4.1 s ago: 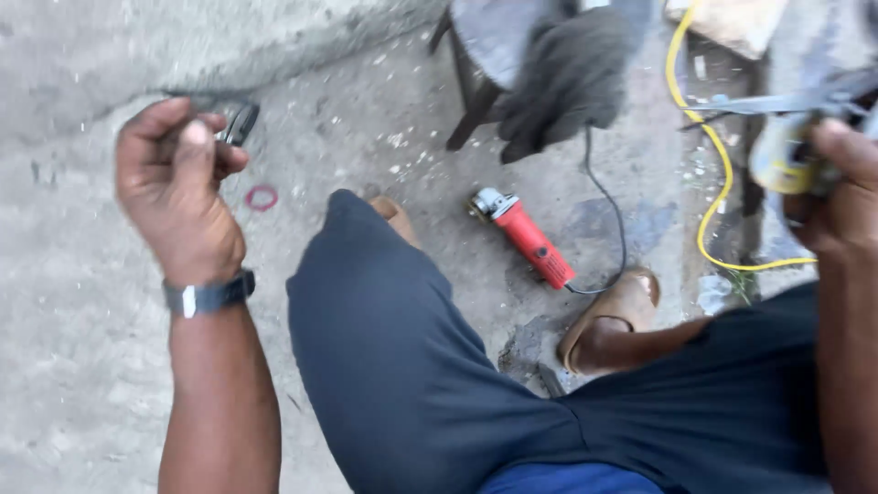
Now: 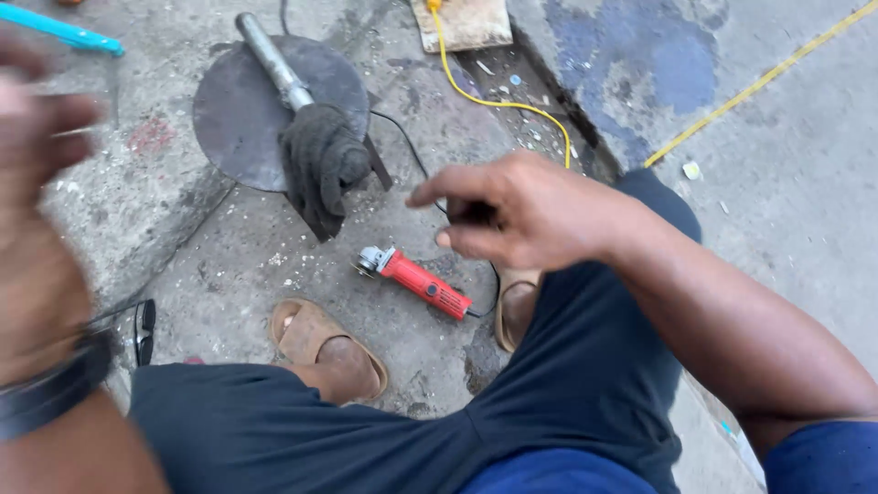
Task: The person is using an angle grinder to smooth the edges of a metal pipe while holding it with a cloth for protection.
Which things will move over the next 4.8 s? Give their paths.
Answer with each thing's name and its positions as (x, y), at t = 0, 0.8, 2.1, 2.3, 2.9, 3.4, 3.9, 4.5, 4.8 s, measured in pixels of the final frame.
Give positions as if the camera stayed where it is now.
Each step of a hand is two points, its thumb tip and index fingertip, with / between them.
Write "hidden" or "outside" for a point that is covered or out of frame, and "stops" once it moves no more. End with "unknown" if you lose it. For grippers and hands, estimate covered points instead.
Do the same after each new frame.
red angle grinder: (414, 280) (414, 280) (414, 280) (430, 284) (421, 281) (471, 172) (446, 3) (410, 35) (417, 49)
silver metal pipe: (274, 65) (274, 65) (294, 105) (307, 141) (307, 127) (324, 108) (320, 110) (290, 105) (290, 105)
dark gray cloth glove: (324, 162) (324, 162) (263, 183) (262, 203) (249, 187) (270, 162) (268, 162) (230, 189) (230, 189)
left hand: (90, 65)/(92, 48) (296, 171)/(288, 156) (288, 222)/(256, 190) (275, 240)/(246, 200) (276, 223)/(236, 175) (298, 193)/(254, 156) (310, 202)/(237, 137) (408, 190)/(395, 121) (427, 195)/(403, 131)
right hand: (448, 235)/(421, 201) (431, 199)/(427, 174) (388, 267)/(393, 235) (438, 291)/(449, 259) (424, 303)/(430, 289) (455, 207)/(468, 196) (467, 21)/(450, 35) (423, 26)/(403, 38) (438, 49)/(411, 64)

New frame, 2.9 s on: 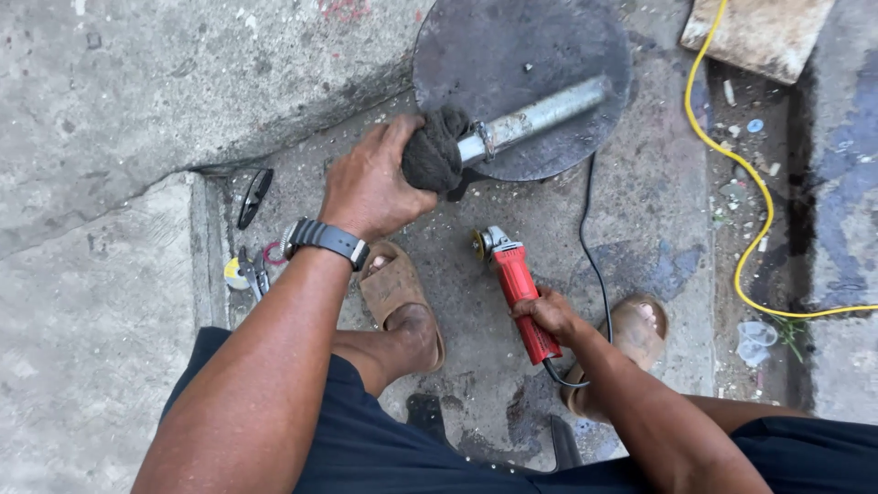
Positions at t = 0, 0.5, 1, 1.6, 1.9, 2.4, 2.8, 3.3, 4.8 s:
red angle grinder: (519, 292) (674, 252) outside (865, 171) (836, 179) (803, 160) (804, 151) (820, 171) (614, 200)
silver metal pipe: (532, 119) (561, 101) (555, 102) (564, 124) (564, 124) (564, 124) (564, 124) (558, 109) (498, 162)
dark gray cloth glove: (434, 154) (468, 136) (468, 138) (432, 176) (432, 176) (432, 176) (432, 176) (461, 155) (445, 205)
left hand: (436, 200)/(423, 127) (473, 177)/(449, 111) (481, 195)/(445, 84) (658, 320)/(673, 201) (663, 322)/(671, 215) (649, 305)/(651, 221) (642, 318)/(636, 257) (474, 207)/(443, 108) (437, 242)/(421, 180)
right hand: (511, 318)/(520, 301) (627, 276)/(643, 266) outside/(834, 129) outside/(785, 119) (852, 182)/(763, 153) (797, 169)/(727, 153) (771, 176)/(709, 161) (750, 196)/(829, 169) (609, 250)/(639, 146)

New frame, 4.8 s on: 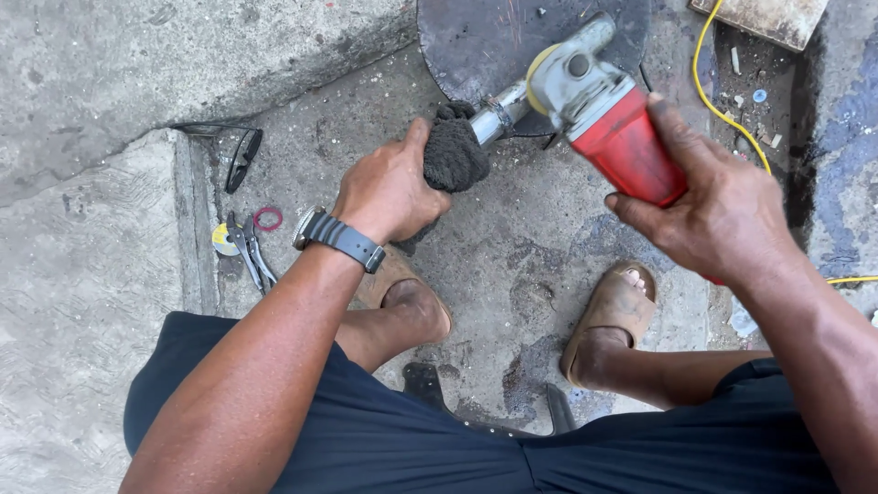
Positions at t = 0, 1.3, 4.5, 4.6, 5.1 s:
red angle grinder: (631, 151) (640, 131) (781, 113) (769, 124) (655, 147)
silver metal pipe: (514, 104) (527, 99) (493, 43) (510, 61) (526, 98)
dark gray cloth glove: (454, 154) (458, 156) (430, 119) (437, 142) (448, 175)
left hand: (442, 198)/(424, 133) (440, 201)/(426, 138) (418, 162)/(435, 98) (424, 189)/(424, 119) (444, 200)/(412, 133)
right hand: (621, 207)/(658, 94) (621, 190)/(668, 72) (746, 160)/(754, 169) (722, 169)/(786, 105) (637, 203)/(683, 93)

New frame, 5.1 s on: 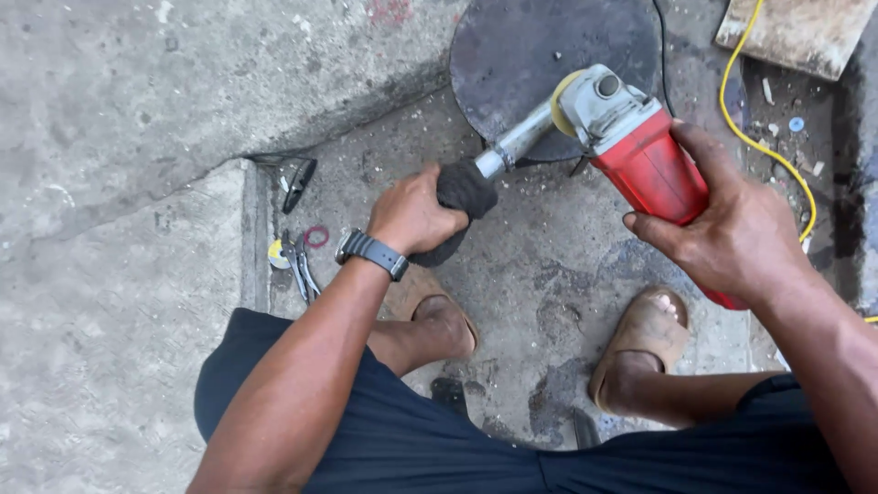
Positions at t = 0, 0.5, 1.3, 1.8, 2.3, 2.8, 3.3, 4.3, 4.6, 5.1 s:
red angle grinder: (654, 172) (669, 143) (627, 166) (623, 167) (611, 180) (620, 164) (622, 162) (625, 156) (637, 151) (620, 166)
silver metal pipe: (531, 129) (544, 119) (524, 137) (524, 137) (511, 149) (521, 136) (522, 135) (526, 130) (530, 126) (520, 135)
left hand: (462, 218)/(438, 160) (466, 217)/(449, 172) (470, 217)/(451, 178) (465, 217)/(450, 173) (459, 217)/(451, 167) (468, 219)/(447, 153) (467, 221)/(447, 157) (466, 222)/(453, 170) (465, 222)/(454, 169) (464, 222)/(444, 158)
right hand: (638, 221)/(680, 123) (646, 192)/(695, 98) (617, 215)/(655, 112) (615, 218)/(648, 115) (609, 234)/(631, 129) (613, 217)/(642, 113) (618, 214)/(649, 111) (618, 208)/(649, 104) (624, 202)/(658, 101) (613, 221)/(638, 119)

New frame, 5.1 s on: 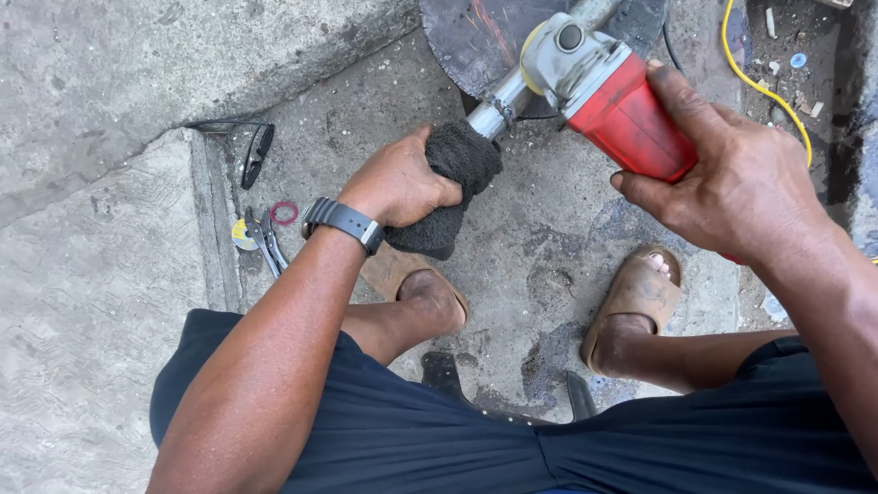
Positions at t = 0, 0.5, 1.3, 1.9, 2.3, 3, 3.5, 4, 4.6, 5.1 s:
red angle grinder: (632, 123) (611, 144) (610, 145) (652, 115) (613, 146) (609, 150) (610, 141) (649, 130) (641, 154) (687, 228)
silver metal pipe: (513, 91) (554, 41) (560, 38) (522, 92) (496, 111) (554, 43) (492, 118) (517, 88) (505, 107) (551, 81)
right hand: (624, 188)/(655, 64) (612, 208)/(631, 88) (612, 206)/(629, 86) (641, 179)/(688, 54) (617, 208)/(634, 88) (615, 209)/(630, 94) (610, 203)/(630, 84) (637, 197)/(675, 77) (627, 208)/(659, 95) (713, 232)/(670, 185)

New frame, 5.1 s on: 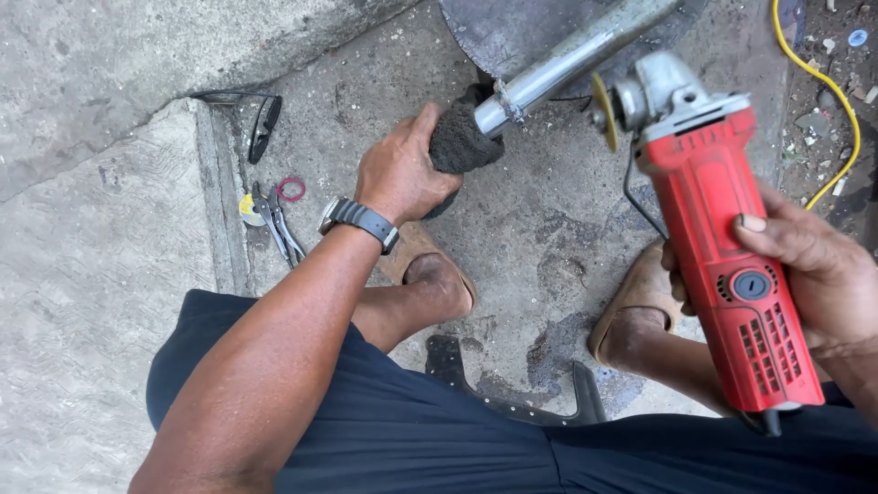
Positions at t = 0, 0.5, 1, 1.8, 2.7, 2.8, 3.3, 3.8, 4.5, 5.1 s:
red angle grinder: (713, 226) (687, 240) (679, 225) (760, 137) (742, 81) (725, 85) (715, 84) (709, 76) (674, 98) (690, 81)
silver metal pipe: (573, 55) (585, 59) (583, 62) (561, 59) (559, 52) (559, 51) (553, 54) (549, 54) (536, 68) (542, 61)
dark gray cloth glove: (465, 137) (473, 133) (474, 133) (465, 146) (470, 154) (471, 153) (472, 155) (466, 160) (453, 179) (453, 172)
left hand: (458, 178)/(442, 112) (453, 177)/(443, 115) (447, 173)/(444, 115) (464, 179)/(437, 90) (476, 182)/(438, 102) (476, 182)/(442, 101) (480, 184)/(444, 105) (480, 181)/(454, 124) (470, 181)/(470, 172) (472, 183)/(468, 170)
right hand: (743, 233)/(698, 176) (713, 232)/(658, 229) (704, 215)/(649, 209) (734, 177)/(784, 71) (704, 145)/outside (691, 155)/(775, 8) (686, 159)/(757, 8) (682, 150)/outside (663, 164)/(717, 17) (669, 159)/(728, 10)

